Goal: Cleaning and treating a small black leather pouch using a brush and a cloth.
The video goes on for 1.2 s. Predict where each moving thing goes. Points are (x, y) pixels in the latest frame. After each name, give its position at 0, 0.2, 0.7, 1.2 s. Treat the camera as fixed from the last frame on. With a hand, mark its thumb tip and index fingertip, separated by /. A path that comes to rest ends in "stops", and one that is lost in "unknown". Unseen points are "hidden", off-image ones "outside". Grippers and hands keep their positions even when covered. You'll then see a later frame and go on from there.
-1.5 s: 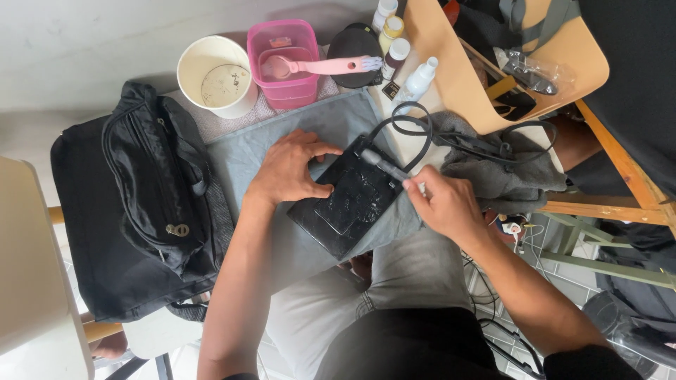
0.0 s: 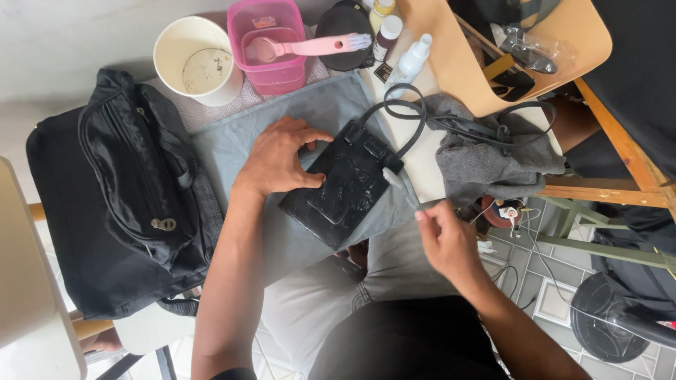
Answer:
small gray brush: (405, 190) (378, 221) (365, 221) (327, 96)
right hand: (412, 225)/(420, 226) (399, 240)/(407, 240) (388, 235)/(395, 234) (354, 120)/(354, 113)

